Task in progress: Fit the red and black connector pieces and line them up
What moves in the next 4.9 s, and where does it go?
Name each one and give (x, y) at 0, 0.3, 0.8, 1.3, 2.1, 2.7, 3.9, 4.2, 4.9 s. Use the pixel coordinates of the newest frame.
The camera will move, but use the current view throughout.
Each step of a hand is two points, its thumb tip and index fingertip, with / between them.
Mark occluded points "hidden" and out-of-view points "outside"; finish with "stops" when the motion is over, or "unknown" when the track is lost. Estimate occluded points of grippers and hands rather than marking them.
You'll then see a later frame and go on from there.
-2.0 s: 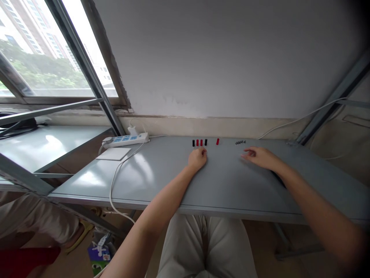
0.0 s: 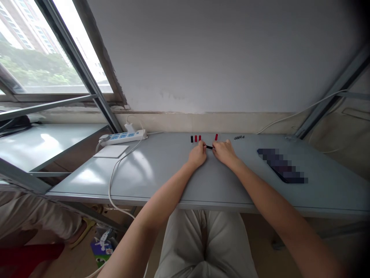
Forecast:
black connector piece: (209, 148) (208, 148) (206, 148) (205, 144) (218, 142) (218, 138) stops
left hand: (205, 147)/(206, 146) (203, 145)/(204, 151) (203, 142)/(203, 153) (202, 146)/(203, 144) (208, 151)/(209, 152) (208, 151)/(209, 153) (208, 152)/(209, 154) (206, 152)/(207, 150) (201, 142)/(201, 136)
right hand: (215, 148)/(214, 149) (214, 149)/(213, 150) (210, 150)/(209, 150) (215, 147)/(216, 146) (217, 145)/(218, 145) (217, 141)/(219, 142) (220, 143)/(221, 144) (219, 143)/(221, 143) (217, 148)/(217, 150)

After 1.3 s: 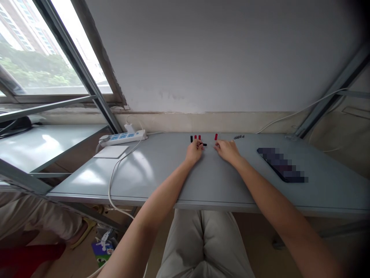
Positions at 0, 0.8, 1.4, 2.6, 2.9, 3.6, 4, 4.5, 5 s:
black connector piece: (205, 144) (218, 142) (218, 138) stops
red connector piece: (199, 137) (199, 137) (199, 137) (199, 137) (199, 137) (206, 140) (210, 142) (207, 144) (204, 142)
left hand: (202, 146)/(203, 144) (208, 151)/(209, 152) (208, 151)/(209, 153) (208, 152)/(209, 154) (206, 152)/(207, 150) (201, 142)/(201, 136) (207, 143)/(209, 142) (203, 143)/(206, 143) (208, 142)/(207, 143)

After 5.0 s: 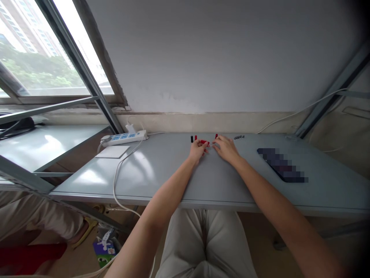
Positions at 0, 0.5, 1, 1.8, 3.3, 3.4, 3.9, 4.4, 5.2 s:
red connector piece: (204, 142) (208, 147) (214, 141) (217, 141) hidden hidden hidden hidden (217, 141)
red connector piece: (196, 137) (196, 137) (196, 137) (196, 137) (207, 144) (206, 144) (201, 141) (201, 141) (211, 145)
left hand: (208, 142)/(207, 143) (212, 150)/(211, 149) (217, 144)/(215, 143) (215, 145)/(215, 141) (203, 144)/(205, 142) (202, 143)/(203, 142) (204, 142)/(203, 141) (206, 142)/(202, 144) (213, 148)/(212, 147)
right hand: (215, 146)/(213, 144) (222, 145)/(222, 145) (221, 145)/(222, 145) (221, 144)/(222, 145) (210, 141)/(209, 146) (209, 143)/(208, 144) (209, 147)/(206, 144) (208, 148)/(206, 146) (222, 146)/(223, 146)

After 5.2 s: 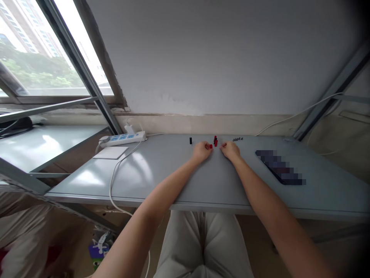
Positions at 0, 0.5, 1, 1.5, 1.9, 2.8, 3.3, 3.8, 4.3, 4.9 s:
red connector piece: (209, 147) (214, 145) (216, 145) stops
black connector piece: (191, 141) (191, 141) (191, 141) (191, 140) (191, 140) (201, 141) (201, 141) (200, 141) (198, 141) (213, 146)
left hand: (212, 150)/(211, 149) (216, 148)/(215, 147) (218, 148)/(214, 148) (194, 138)/(195, 128) (191, 143)/(191, 142) (204, 141)/(204, 144) (204, 141)/(204, 144) (203, 142)/(202, 144) (201, 141)/(200, 144) (217, 149)/(215, 150)
right hand: (220, 148)/(222, 148) (219, 148)/(222, 148) (219, 148)/(222, 148) (220, 148)/(222, 148) (220, 148)/(221, 148) (209, 141)/(207, 148) (206, 141)/(207, 147) (205, 145)/(206, 145) (212, 153)/(213, 152) (222, 150)/(222, 151)

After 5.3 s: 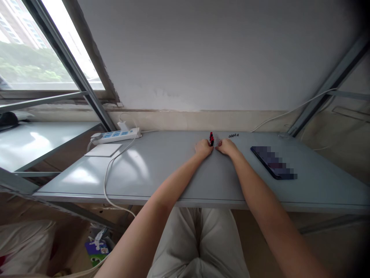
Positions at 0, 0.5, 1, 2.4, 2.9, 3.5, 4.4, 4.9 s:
black connector piece: (211, 144) (210, 144) (201, 144) (199, 141) (190, 139) stops
left hand: (213, 148)/(211, 147) (211, 145)/(212, 145) (199, 143)/(199, 144) (203, 142)/(201, 146) (190, 142)/(190, 142) (192, 144)/(190, 145) (212, 147)/(214, 137) (206, 145)/(207, 145)
right hand: (217, 148)/(219, 147) (216, 147)/(219, 146) (213, 148)/(213, 147) (201, 146)/(201, 145) (203, 147)/(202, 142) (204, 146)/(204, 144) (218, 146)/(221, 144) (216, 144)/(219, 144)

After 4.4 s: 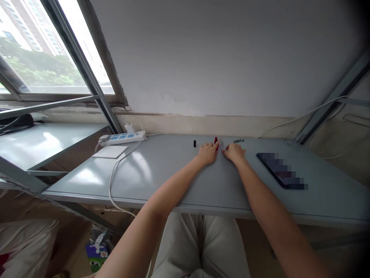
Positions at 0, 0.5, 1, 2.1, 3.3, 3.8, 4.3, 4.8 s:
red connector piece: (217, 147) (211, 148) (208, 150) (210, 150) (211, 147) (203, 145) (201, 143) (200, 143)
left hand: (217, 152)/(219, 142) (212, 150)/(212, 149) (208, 151)/(207, 151) (209, 150)/(207, 151) (198, 150)/(196, 152) (198, 150)/(194, 146) (200, 148)/(196, 149) (198, 149)/(197, 148)
right hand: (223, 151)/(226, 149) (221, 149)/(224, 149) (220, 149)/(223, 149) (223, 152)/(220, 151) (211, 154)/(212, 152) (202, 150)/(203, 149) (199, 147)/(201, 146) (213, 154)/(214, 152)

